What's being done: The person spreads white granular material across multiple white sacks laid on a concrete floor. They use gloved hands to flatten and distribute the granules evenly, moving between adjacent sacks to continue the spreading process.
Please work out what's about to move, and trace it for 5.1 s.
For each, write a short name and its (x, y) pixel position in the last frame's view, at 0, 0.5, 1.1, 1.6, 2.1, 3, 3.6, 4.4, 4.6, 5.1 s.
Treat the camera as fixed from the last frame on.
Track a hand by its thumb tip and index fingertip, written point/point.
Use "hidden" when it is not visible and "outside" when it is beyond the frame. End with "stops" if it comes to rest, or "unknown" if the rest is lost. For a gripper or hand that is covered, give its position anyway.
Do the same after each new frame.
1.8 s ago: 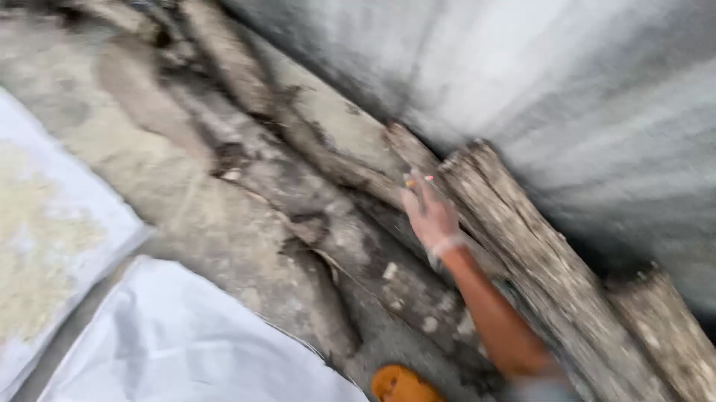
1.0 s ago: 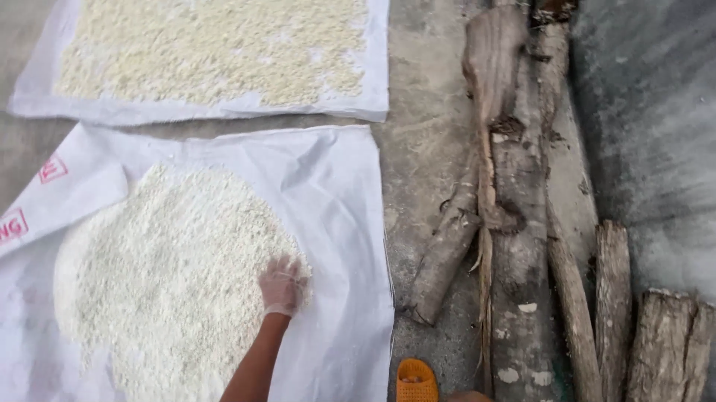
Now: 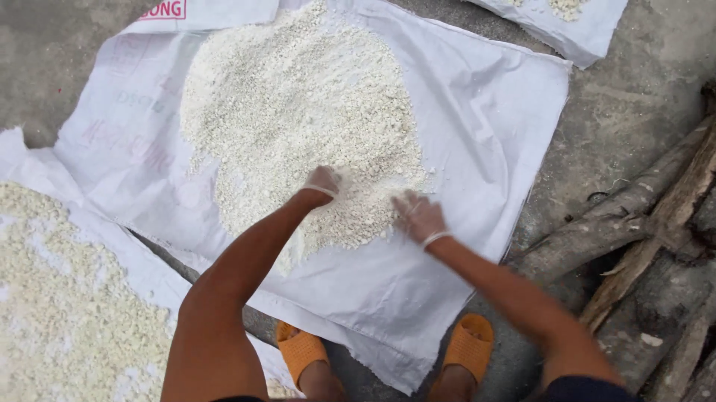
left hand: (341, 188)/(339, 181) (377, 190)/(379, 174) (350, 175)/(355, 171) (330, 159)/(346, 165) (297, 134)/(293, 119) (302, 212)/(300, 191) (280, 194)/(279, 188) (273, 173)/(265, 160) (268, 181)/(275, 173) (246, 152)/(224, 139)
right hand: (396, 220)/(397, 198) (402, 185)/(394, 194) (359, 169)/(364, 171) (341, 165)/(344, 143) (325, 148)/(327, 140) (315, 207)/(316, 204) (325, 183)/(328, 180) (324, 219)/(316, 212) (328, 215)/(332, 213) (343, 217)/(365, 194)

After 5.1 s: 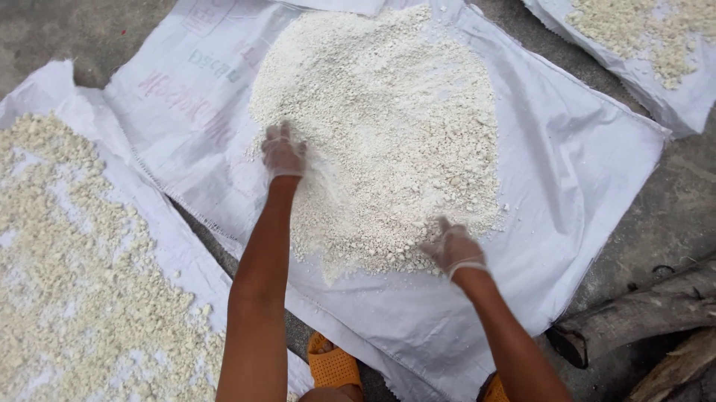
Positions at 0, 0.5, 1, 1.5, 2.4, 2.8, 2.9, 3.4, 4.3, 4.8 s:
left hand: (308, 145)/(288, 125) (369, 196)/(377, 190) (366, 196)/(357, 191) (381, 194)/(375, 198) (380, 166)/(391, 166) (377, 178)/(378, 173) (374, 179)/(378, 169) (415, 203)/(417, 178) (405, 185)/(403, 177) (408, 181)/(411, 176)
right hand: (414, 240)/(437, 220) (398, 210)/(400, 207) (435, 207)/(432, 208) (444, 206)/(439, 218) (370, 193)/(378, 175) (399, 148)/(413, 122) (420, 144)/(440, 125) (432, 169)/(420, 163) (409, 154)/(423, 132) (422, 198)/(424, 200)

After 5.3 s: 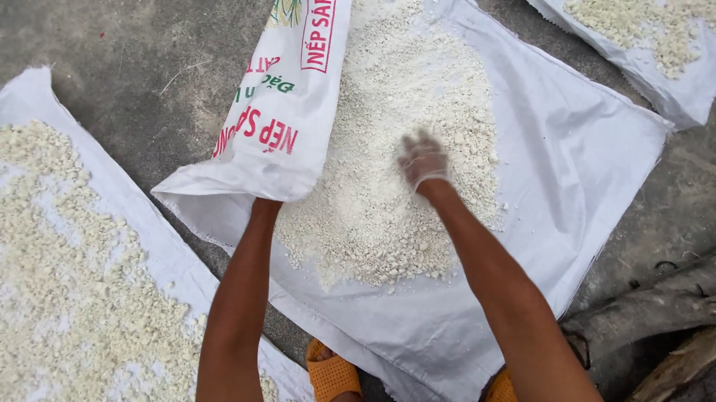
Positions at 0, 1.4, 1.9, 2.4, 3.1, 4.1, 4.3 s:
pile of white granules: (386, 145) (367, 140) (368, 141) (371, 146) (374, 141) (368, 141) (368, 139)
left hand: (299, 163)/(289, 162) (336, 210)/(343, 206) (356, 196)/(352, 195) (363, 221)/(358, 224) (404, 273)/(405, 243) (436, 237)/(440, 210) (437, 278)/(431, 237)
right hand: (407, 157)/(408, 147) (386, 208)/(379, 204) (419, 193)/(422, 197) (411, 253)/(415, 231) (411, 253)/(425, 218) (423, 259)/(432, 230) (434, 230)/(455, 200)

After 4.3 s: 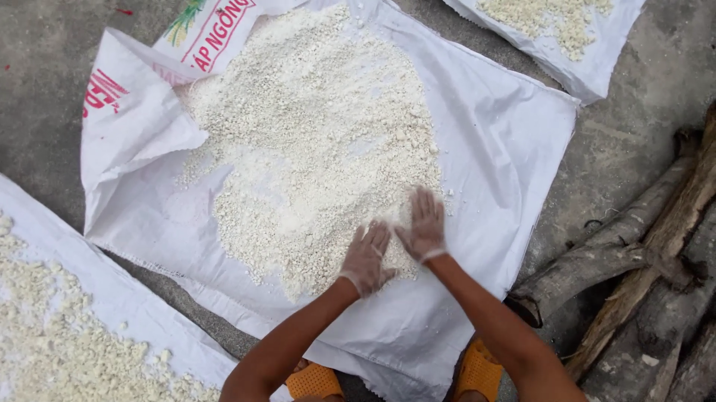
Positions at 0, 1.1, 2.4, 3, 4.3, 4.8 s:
left hand: (400, 271)/(389, 233) (344, 199)/(338, 173) (376, 184)/(352, 152) (366, 190)/(345, 160) (377, 198)/(359, 155) (377, 197)/(358, 155)
right hand: (393, 225)/(407, 193) (364, 203)/(370, 173) (382, 219)/(402, 189) (372, 203)/(388, 176) (366, 147)/(380, 114) (348, 151)/(363, 120)

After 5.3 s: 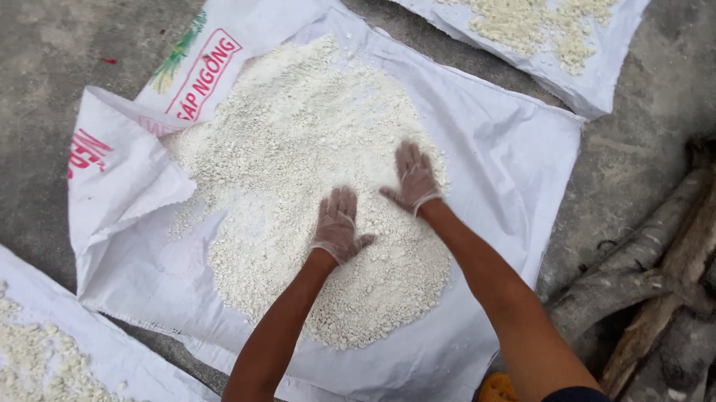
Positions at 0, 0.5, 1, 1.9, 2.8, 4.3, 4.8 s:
left hand: (376, 239)/(353, 196) (379, 238)/(353, 194) (404, 224)/(385, 187) (409, 328)/(415, 294) (388, 345)/(395, 318) (336, 219)/(328, 216) (350, 246)/(344, 240)
right hand: (376, 193)/(396, 153) (401, 173)/(429, 141) (415, 243)/(439, 219) (398, 259)/(409, 222) (392, 236)/(387, 214) (419, 243)/(417, 239) (457, 255)/(475, 245)

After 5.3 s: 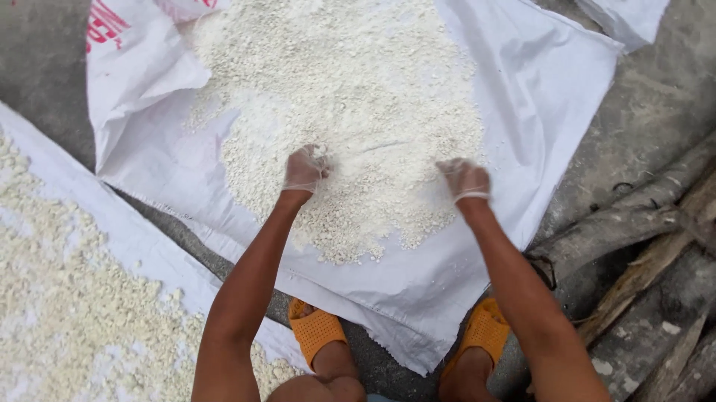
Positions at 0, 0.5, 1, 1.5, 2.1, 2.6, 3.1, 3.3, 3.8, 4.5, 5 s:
left hand: (328, 167)/(323, 152) (340, 217)/(324, 186) (332, 160)/(331, 164) (332, 175)/(331, 178) (307, 197)/(301, 192) (332, 229)/(309, 202) (365, 238)/(341, 206) (353, 251)/(335, 219) (325, 176)/(303, 143) (301, 224)/(301, 204) (365, 228)/(348, 208)
right hand: (437, 165)/(448, 165) (371, 210)/(372, 203) (334, 228)/(335, 219) (399, 177)/(406, 185) (369, 189)/(356, 170) (361, 226)/(366, 213) (329, 217)/(333, 176) (353, 236)/(350, 198) (344, 227)/(334, 199) (352, 236)/(353, 237) (388, 156)/(378, 144)

